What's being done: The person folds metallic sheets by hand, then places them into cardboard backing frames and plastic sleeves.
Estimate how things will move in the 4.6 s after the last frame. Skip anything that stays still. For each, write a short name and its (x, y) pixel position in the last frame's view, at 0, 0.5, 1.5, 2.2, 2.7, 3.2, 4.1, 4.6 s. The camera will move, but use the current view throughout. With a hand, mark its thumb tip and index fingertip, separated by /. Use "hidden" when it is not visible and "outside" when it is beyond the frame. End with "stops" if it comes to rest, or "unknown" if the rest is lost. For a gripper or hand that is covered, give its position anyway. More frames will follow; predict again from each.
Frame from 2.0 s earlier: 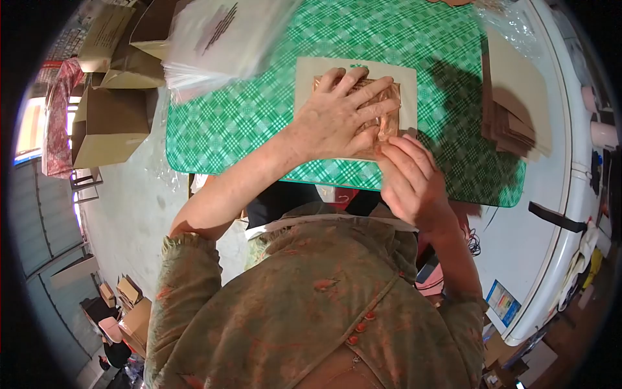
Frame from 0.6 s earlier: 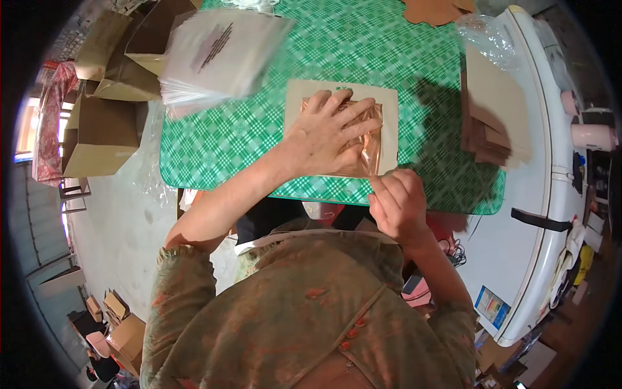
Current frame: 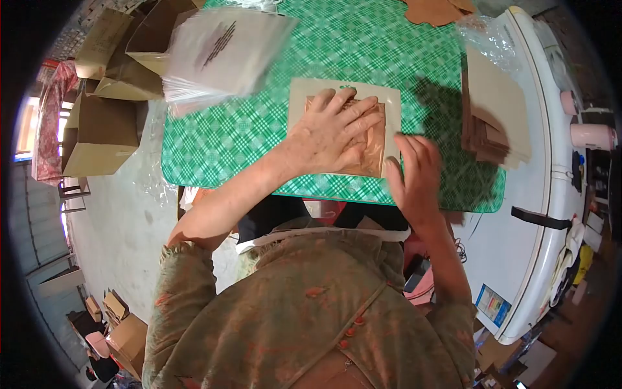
copper foil sheet with cardboard backing in plastic sleeve: (345, 129) (330, 174) (330, 152) stops
left hand: (356, 143)/(381, 112) (340, 187)/(365, 152) (342, 178)/(361, 138) (340, 171)/(359, 134) (342, 170)/(359, 135) (343, 168)/(359, 135) (340, 167)/(365, 139) (342, 166)/(367, 140)
right hand: (391, 162)/(397, 137) (400, 223)/(406, 207) (471, 42)/(473, 40) (455, 112)/(454, 106) (382, 206)/(386, 199) (370, 188)/(380, 177) (376, 180)/(374, 156) (376, 178)/(371, 153)

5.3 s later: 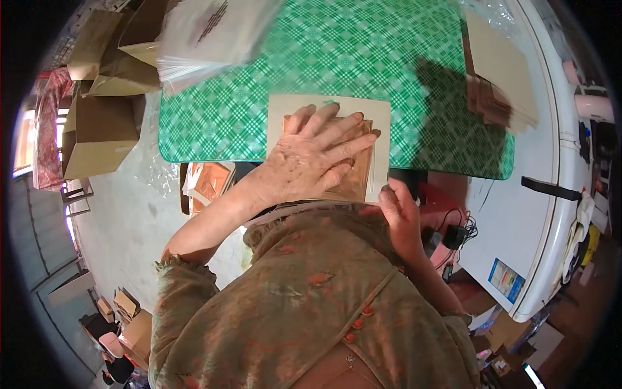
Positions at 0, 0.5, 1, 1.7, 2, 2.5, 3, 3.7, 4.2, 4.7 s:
copper foil sheet with cardboard backing in plastic sleeve: (328, 149) (333, 152) (322, 149) (322, 148) (324, 148) (325, 139) (328, 100) (339, 70) (342, 68) (344, 70)
left hand: (341, 166)/(370, 137) (266, 165)/(263, 131) (282, 195)/(282, 167) (288, 201)/(289, 172) (291, 204)/(289, 171) (294, 189)/(299, 188) (296, 143)/(301, 152) (338, 126)/(350, 99) (349, 121)/(360, 94) (349, 118)/(358, 90)
right hand: (382, 190)/(375, 180) (384, 190)/(379, 195) (375, 195)/(368, 179) (372, 191)/(369, 183) (370, 192)/(370, 184) (369, 188)/(371, 187) (379, 146)/(388, 151) (343, 169)/(351, 130) (336, 169)/(343, 131) (338, 165)/(344, 132)

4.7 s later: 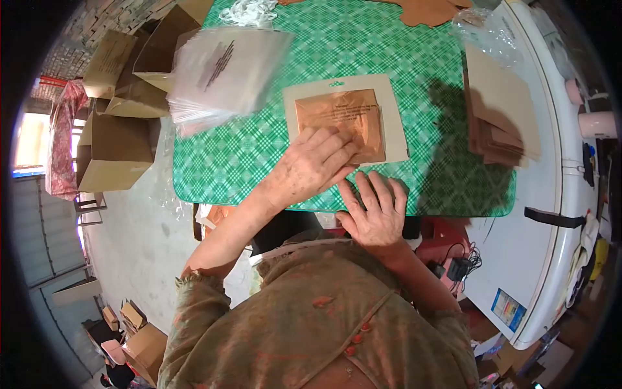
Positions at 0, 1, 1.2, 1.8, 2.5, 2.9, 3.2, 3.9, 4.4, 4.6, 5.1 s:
left hand: (348, 170)/(356, 144) (327, 165)/(338, 143) (323, 164)/(332, 142) (365, 143)/(370, 104) (365, 142)/(375, 107) unknown

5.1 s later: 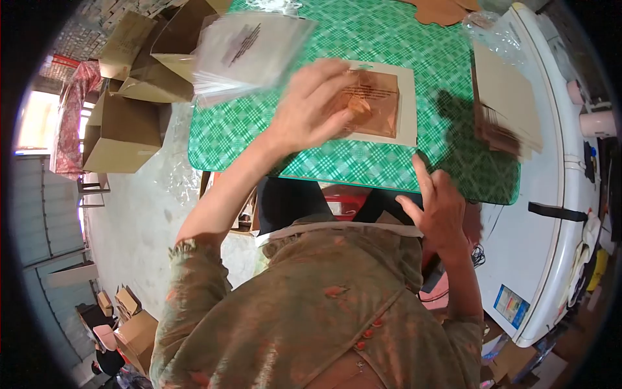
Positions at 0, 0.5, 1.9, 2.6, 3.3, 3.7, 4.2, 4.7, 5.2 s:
copper foil sheet with cardboard backing in plastic sleeve: (363, 102) (363, 102) (359, 104) (360, 103) (361, 111) (359, 134) (360, 132) (364, 126) (344, 136)
left hand: (349, 116)/(354, 76) (317, 180)/(316, 143) (318, 182)/(320, 150) (318, 181)/(321, 150) (315, 188)/(318, 154) (301, 186)/(309, 172) (306, 158)/(303, 156) (312, 152)/(306, 148) (299, 174)/(293, 170)
right hand: (400, 202)/(415, 157) (386, 195)/(394, 155) (360, 174)/(353, 136) (358, 174)/(356, 135) (397, 205)/(398, 164) (406, 199)/(405, 189) (406, 183)/(409, 180) (404, 179)/(409, 174) (404, 169)/(403, 147)

